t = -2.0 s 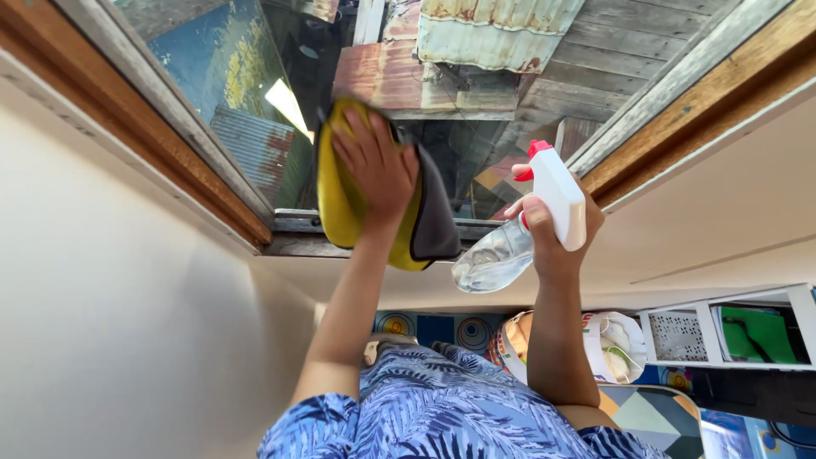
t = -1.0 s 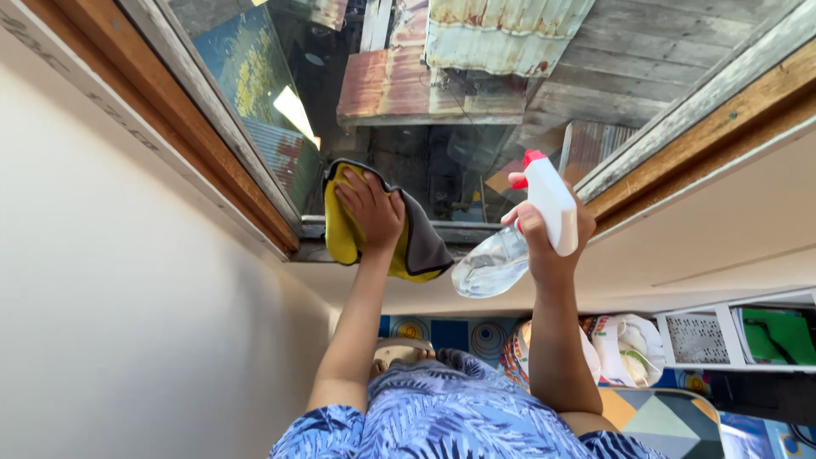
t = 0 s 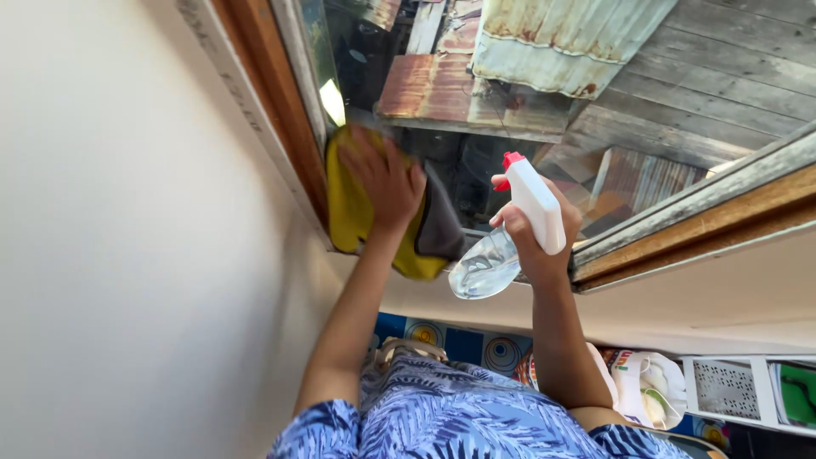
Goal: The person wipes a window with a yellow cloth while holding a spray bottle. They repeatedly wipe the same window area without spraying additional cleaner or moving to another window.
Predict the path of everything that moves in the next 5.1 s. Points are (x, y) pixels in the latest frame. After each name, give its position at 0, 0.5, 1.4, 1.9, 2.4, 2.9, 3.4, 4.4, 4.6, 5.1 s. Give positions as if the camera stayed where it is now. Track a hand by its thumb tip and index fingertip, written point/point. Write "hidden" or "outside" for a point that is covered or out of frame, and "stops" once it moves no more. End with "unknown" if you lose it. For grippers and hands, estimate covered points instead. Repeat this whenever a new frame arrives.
yellow and grey cloth: (389, 204) (372, 193) (367, 203) (353, 110) (373, 209) (360, 181) (353, 130) (365, 198) (368, 221) (383, 173)
clear spray bottle with white and red trigger head: (513, 232) (493, 233) (487, 253) (481, 259) (486, 250) (470, 250) (471, 249) (486, 252) (490, 253) (518, 252)
left hand: (418, 161)/(385, 126) (390, 149)/(358, 114) (386, 160)/(354, 123) (395, 61)/outside (395, 176)/(364, 145) (384, 143)/(350, 102) (385, 91)/(353, 35) (385, 161)/(358, 126) (390, 186)/(364, 159) (415, 137)/(383, 94)
right hand: (504, 205)/(506, 176) (490, 209)/(488, 178) (479, 226)/(480, 197) (476, 230)/(477, 200) (479, 226)/(483, 194) (465, 223)/(467, 195) (468, 224)/(473, 195) (486, 231)/(496, 200) (490, 227)/(499, 198) (516, 229)/(523, 200)

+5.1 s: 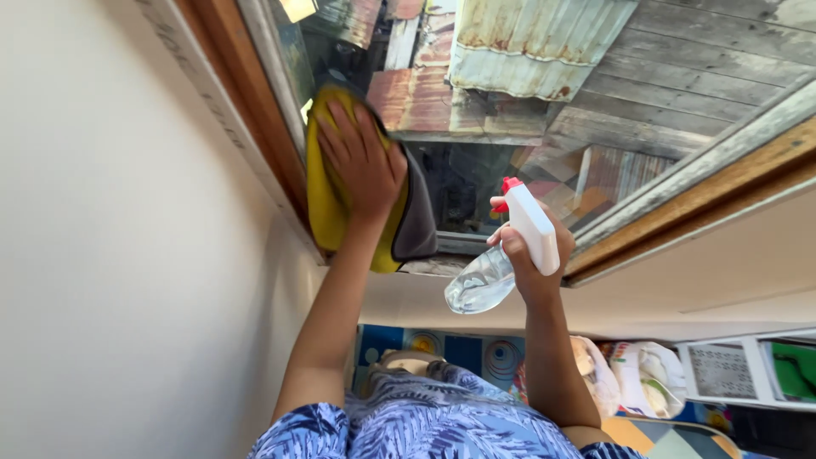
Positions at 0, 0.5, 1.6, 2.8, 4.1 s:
yellow and grey cloth: (370, 185) (413, 160) (405, 218) (392, 259) (402, 264)
clear spray bottle with white and red trigger head: (506, 251) (552, 252) (534, 253) (491, 259) (495, 269)
left hand: (399, 148)/(365, 109) (449, 131)/(429, 89) (427, 181)/(403, 149) (399, 231)/(392, 214) (385, 230)/(380, 229)
right hand: (503, 229)/(507, 201) (550, 232)/(552, 201) (536, 240)/(548, 215) (475, 262)/(501, 250) (499, 282)/(496, 271)

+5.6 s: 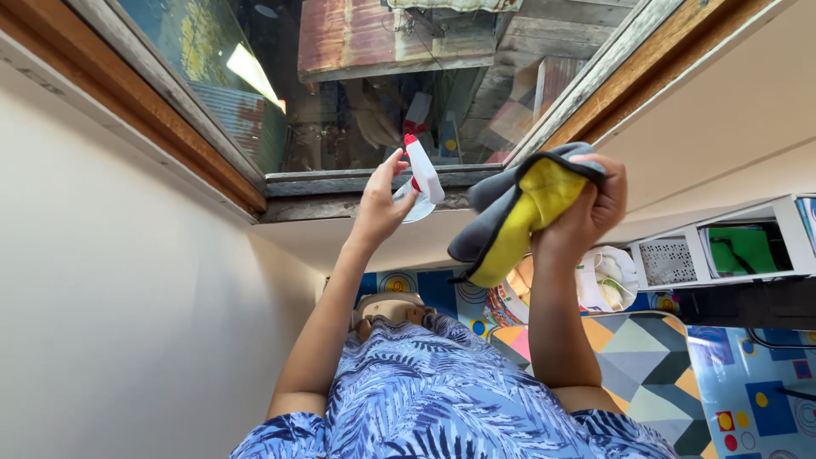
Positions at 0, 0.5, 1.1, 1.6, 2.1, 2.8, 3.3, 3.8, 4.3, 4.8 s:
yellow and grey cloth: (529, 204) (490, 166) (485, 38) (454, 109) (375, 82) (323, 75) (378, 55) (307, 126) (280, 63) (303, 125)
clear spray bottle with white and red trigger head: (417, 185) (416, 184) (298, 214) (283, 215) (251, 210) (220, 215) (214, 221) (197, 242) (196, 260) (203, 260)
left hand: (415, 191)/(401, 149) (429, 195)/(408, 151) (307, 198)/(282, 166) (300, 203)/(277, 168) (266, 193)/(242, 155) (238, 190)/(212, 152) (222, 188)/(208, 158) (205, 210)/(186, 182) (205, 225)/(182, 196) (208, 229)/(191, 201)
right hand: (582, 174)/(577, 171) (540, 126)/(535, 116) (408, 8)/outside (409, 97)/(442, 67) (311, 59)/outside (260, 51)/outside (317, 22)/outside (255, 115)/(215, 80) (203, 36)/outside (252, 106)/(211, 77)

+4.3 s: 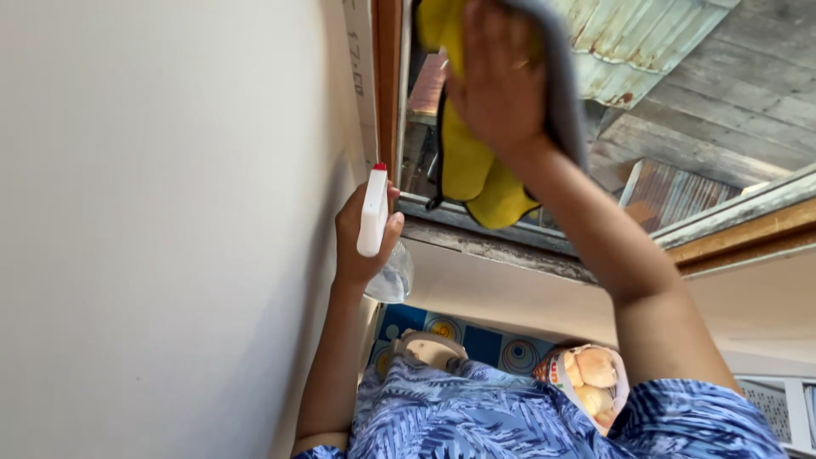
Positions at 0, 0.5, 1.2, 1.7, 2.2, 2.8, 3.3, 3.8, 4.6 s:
yellow and grey cloth: (500, 102) (487, 155) (477, 156) (509, 110) (493, 186) (566, 104) (662, 162) (575, 166) (546, 160)
clear spray bottle with white and red trigger head: (381, 237) (384, 239) (378, 240) (378, 234) (389, 232) (417, 197) (443, 182) (453, 153) (404, 183)
left hand: (401, 211)/(390, 183) (401, 216)/(395, 189) (398, 215)/(390, 187) (396, 210)/(389, 181) (402, 208)/(399, 180) (434, 180)/(430, 126) (462, 158)/(463, 120) (471, 128)/(471, 67) (419, 156)/(413, 121)
right hand: (446, 67)/(464, 13) (449, 128)/(433, 98) (437, 140)/(426, 105) (457, 86)/(481, 34) (469, 160)/(446, 137) (553, 47)/(596, 9) (654, 119)/(730, 81) (549, 120)/(569, 80) (502, 122)/(487, 82)

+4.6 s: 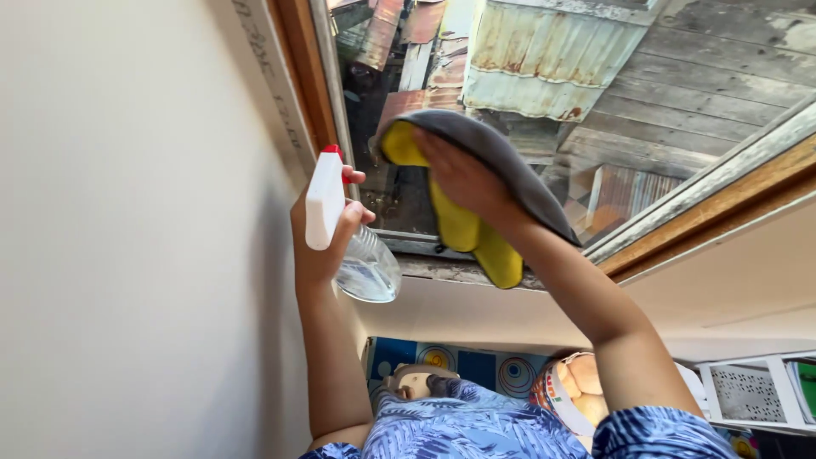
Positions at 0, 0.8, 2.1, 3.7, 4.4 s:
yellow and grey cloth: (482, 189) (443, 227) (412, 251) (405, 214) (406, 234)
clear spray bottle with white and red trigger head: (347, 229) (327, 251) (327, 289) (331, 282) (335, 278)
left hand: (357, 202)/(347, 172) (343, 226)/(334, 199) (343, 265)/(336, 242) (342, 260)/(331, 235) (349, 256)/(339, 230)
right hand: (437, 159)/(416, 125) (410, 211)/(387, 187) (386, 244)/(366, 230) (385, 205)/(361, 186) (386, 223)/(366, 206)

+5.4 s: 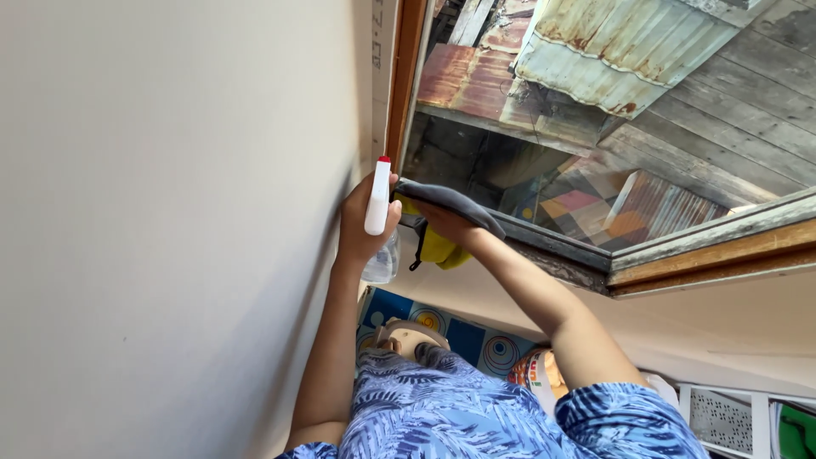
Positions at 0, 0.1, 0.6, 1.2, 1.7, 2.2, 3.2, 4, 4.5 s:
yellow and grey cloth: (449, 219) (450, 215) (448, 221) (444, 208) (498, 171) (479, 206) (609, 163) (665, 166) (701, 173)
clear spray bottle with white and red trigger head: (379, 222) (381, 220) (379, 225) (388, 214) (393, 217) (393, 219) (450, 223) (514, 222) (537, 192)
left hand: (398, 201)/(392, 171) (399, 200)/(392, 171) (398, 204)/(390, 174) (408, 197)/(402, 171) (413, 197)/(405, 167) (411, 201)/(405, 171) (468, 207)/(463, 173) (532, 206)/(537, 170) (573, 175)/(588, 114)
right hand: (426, 211)/(412, 194) (428, 199)/(419, 180) (427, 208)/(412, 191) (423, 193)/(412, 173) (460, 149)/(468, 111) (460, 187)/(453, 163) (557, 131)/(608, 86) (632, 117)/(717, 74) (657, 116)/(815, 99)

